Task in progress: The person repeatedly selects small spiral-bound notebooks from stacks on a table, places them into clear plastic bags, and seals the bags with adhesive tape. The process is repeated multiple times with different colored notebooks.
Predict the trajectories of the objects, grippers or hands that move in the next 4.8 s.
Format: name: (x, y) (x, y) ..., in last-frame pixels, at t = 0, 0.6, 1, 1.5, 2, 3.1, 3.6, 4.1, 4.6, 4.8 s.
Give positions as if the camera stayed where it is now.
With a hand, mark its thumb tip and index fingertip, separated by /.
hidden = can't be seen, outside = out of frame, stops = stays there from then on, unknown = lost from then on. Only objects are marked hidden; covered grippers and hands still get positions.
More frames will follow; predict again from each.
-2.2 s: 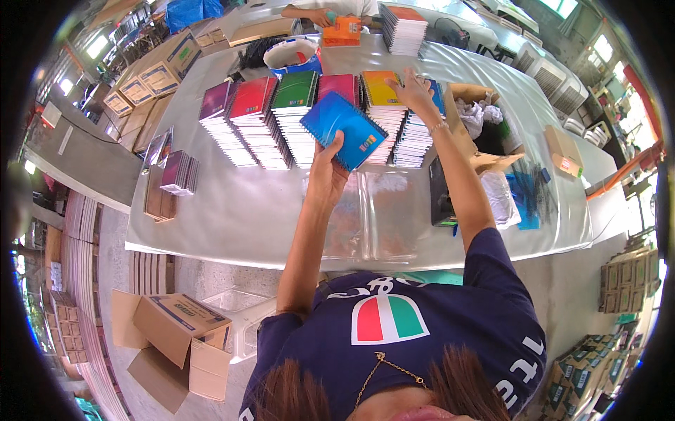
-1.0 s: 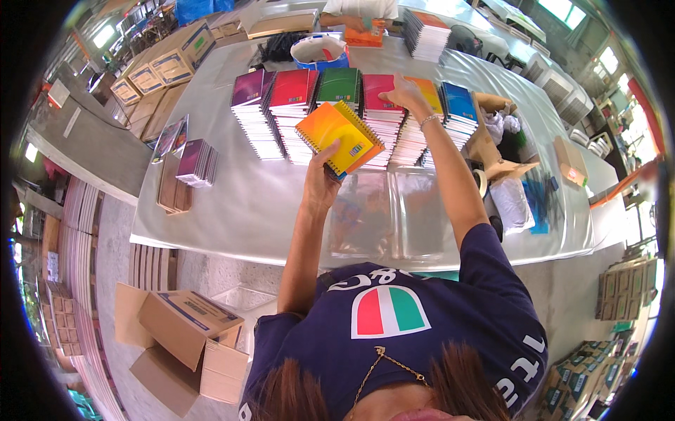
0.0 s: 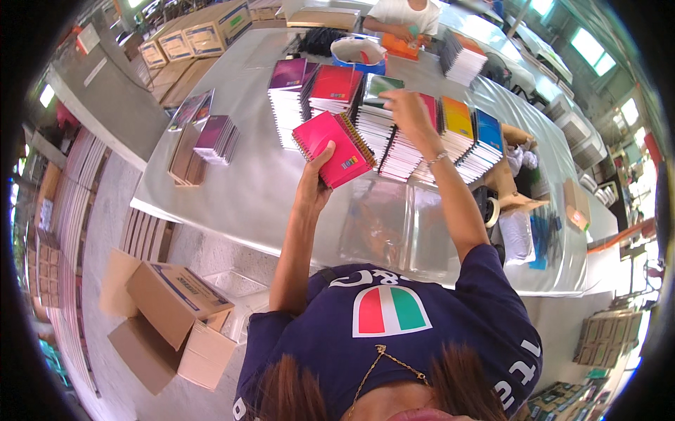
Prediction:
bundle of spiral notebooks with blue cover: (335, 149) (327, 155) (292, 149) (273, 149) (264, 158) (417, 220) (395, 234) (395, 230) stops
pink spiral notebook: (331, 148) (349, 169) (299, 174) hidden hidden hidden hidden hidden hidden hidden
green spiral notebook: (382, 89) (319, 154) (290, 145) (281, 130) (270, 137) hidden hidden hidden hidden hidden
red spiral notebook: (334, 83) (334, 83) (310, 86) (267, 155) (260, 162) hidden hidden hidden hidden hidden
purple spiral notebook: (288, 74) (288, 74) (288, 74) (288, 74) (285, 67) (430, 203) hidden hidden hidden hidden
left hand: (327, 141)/(334, 138) (308, 149)/(323, 151) (262, 140)/(289, 138) (261, 150)/(270, 143) (252, 154)/(263, 148) (401, 239)/(386, 195) (394, 251)/(387, 212) (384, 246)/(376, 205) (383, 243)/(378, 211) (383, 241)/(375, 211)
right hand: (387, 102)/(385, 94) (337, 104)/(331, 86) (331, 95)/(320, 87) (294, 71)/(312, 59) (288, 59)/(301, 33) (412, 235)/(430, 213) (403, 250)/(412, 220) stops

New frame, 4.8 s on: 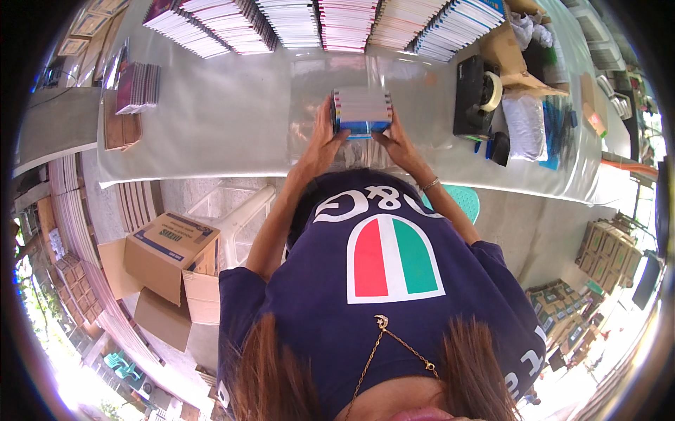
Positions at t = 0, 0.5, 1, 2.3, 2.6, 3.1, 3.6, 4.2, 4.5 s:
left hand: (346, 131)/(329, 96) (353, 106)/(341, 96) (353, 105)/(337, 91) (317, 121)/(308, 103) (316, 132)/(302, 121) (308, 130)/(307, 127) (320, 106)/(308, 88) (341, 142)/(334, 115) (341, 142)/(334, 116)
right hand: (371, 136)/(380, 103) (380, 118)/(374, 112) (376, 118)/(378, 108) (399, 135)/(409, 118) (407, 143)/(421, 133) (422, 137)/(421, 133) (417, 110)/(418, 91) (379, 145)/(392, 117) (378, 143)/(391, 117)

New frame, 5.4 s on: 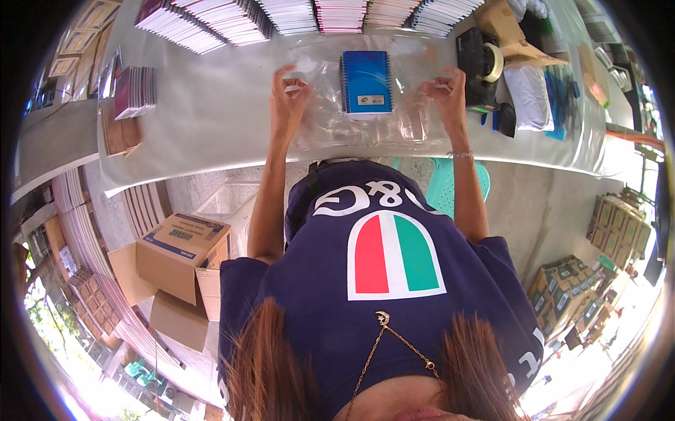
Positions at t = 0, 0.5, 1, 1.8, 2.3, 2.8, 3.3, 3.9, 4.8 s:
left hand: (315, 86)/(301, 73) (328, 73)/(326, 68) (338, 65)/(332, 68) (360, 74)/(356, 77) (350, 84)/(353, 80) (351, 96)/(349, 72) (360, 104)/(360, 68) (371, 109)/(369, 64) (367, 105)/(366, 57)
right hand: (423, 83)/(430, 73) (409, 75)/(409, 78) (398, 72)/(399, 76) (378, 79)/(381, 78) (374, 82)/(378, 77) (373, 77)/(379, 73) (375, 77)/(380, 74) (375, 75)/(380, 76) (374, 95)/(367, 69)

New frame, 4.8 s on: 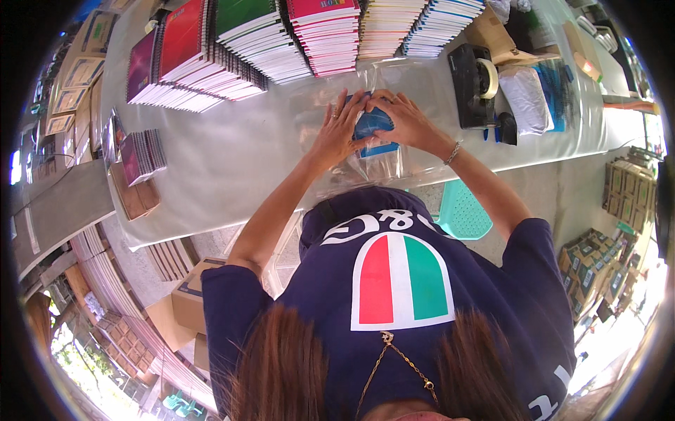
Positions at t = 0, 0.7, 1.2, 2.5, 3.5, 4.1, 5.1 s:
bundle of spiral notebooks with blue cover: (372, 125) (370, 123) hidden (370, 123) (376, 138) (366, 132) (364, 135)
strip of clear tape: hidden hidden (487, 118) (363, 111) hidden hidden hidden
left hand: (374, 143)/(365, 96) (364, 132)/(356, 107) unknown
right hand: (379, 133)/(369, 108) (380, 122)/(378, 92) (491, 111)/(489, 113) (360, 115)/(368, 111) (391, 127)/(395, 92) (385, 146)/(405, 107) (373, 116)/(365, 94)

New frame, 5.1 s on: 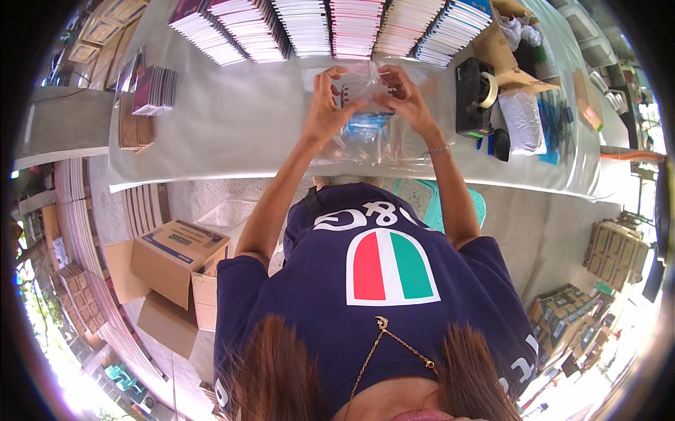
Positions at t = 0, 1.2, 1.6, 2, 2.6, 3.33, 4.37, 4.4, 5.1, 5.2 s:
strip of clear tape: hidden hidden hidden (481, 124) (478, 157) (370, 115) hidden hidden hidden hidden
left hand: (361, 97)/(350, 73) (359, 109)/(367, 103) (362, 121)/(364, 116) (355, 120)/(364, 117) (353, 122)/(363, 118) (360, 121)/(365, 121) (365, 137)/(381, 93) (368, 136)/(382, 91) (351, 127)/(345, 92) (355, 130)/(349, 93)
right hand: (377, 97)/(374, 78) (374, 120)/(374, 104) (430, 114)/(441, 99) (488, 120)/(484, 122) (480, 154)/(479, 154) (374, 112)/(373, 122) (373, 126)/(389, 139) (373, 129)/(389, 140) (376, 120)/(390, 79) (374, 126)/(389, 89)

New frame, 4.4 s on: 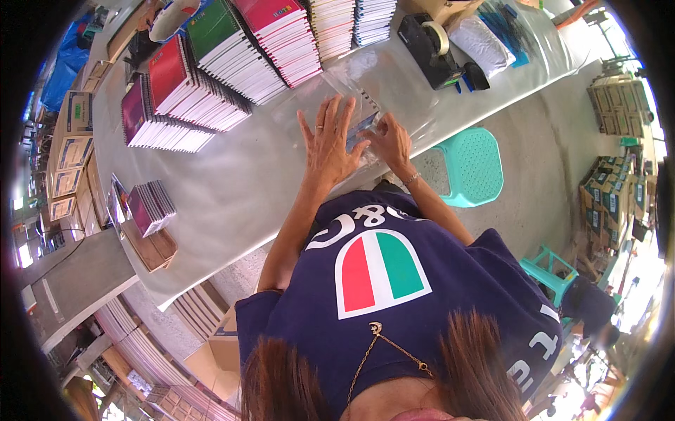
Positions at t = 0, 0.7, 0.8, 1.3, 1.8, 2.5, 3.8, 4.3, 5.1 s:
bundle of spiral notebooks with blue cover: (352, 119) (340, 108) (348, 115) (345, 117) (345, 117) (345, 117) (345, 118) (342, 111) (344, 111)
clear plastic wrapper: (351, 113) (340, 108) (349, 116) (348, 113) (337, 105) (344, 113) (341, 113) (340, 107) (342, 103)
left hand: (363, 140)/(351, 95) (343, 140)/(318, 112) (348, 140)/(322, 112) (346, 126)/(339, 116) (306, 101)/(302, 75) (337, 132)/(330, 120) (340, 119)/(335, 115) (335, 105)/(320, 95) (331, 87)/(326, 61)
right hand: (362, 130)/(381, 131) (361, 123)/(349, 79) (362, 128)/(354, 88) (377, 100)/(375, 88) (346, 86)/(335, 77) (387, 117)/(375, 80) (353, 118)/(346, 104) (344, 115)/(327, 93) (343, 113)/(328, 93)

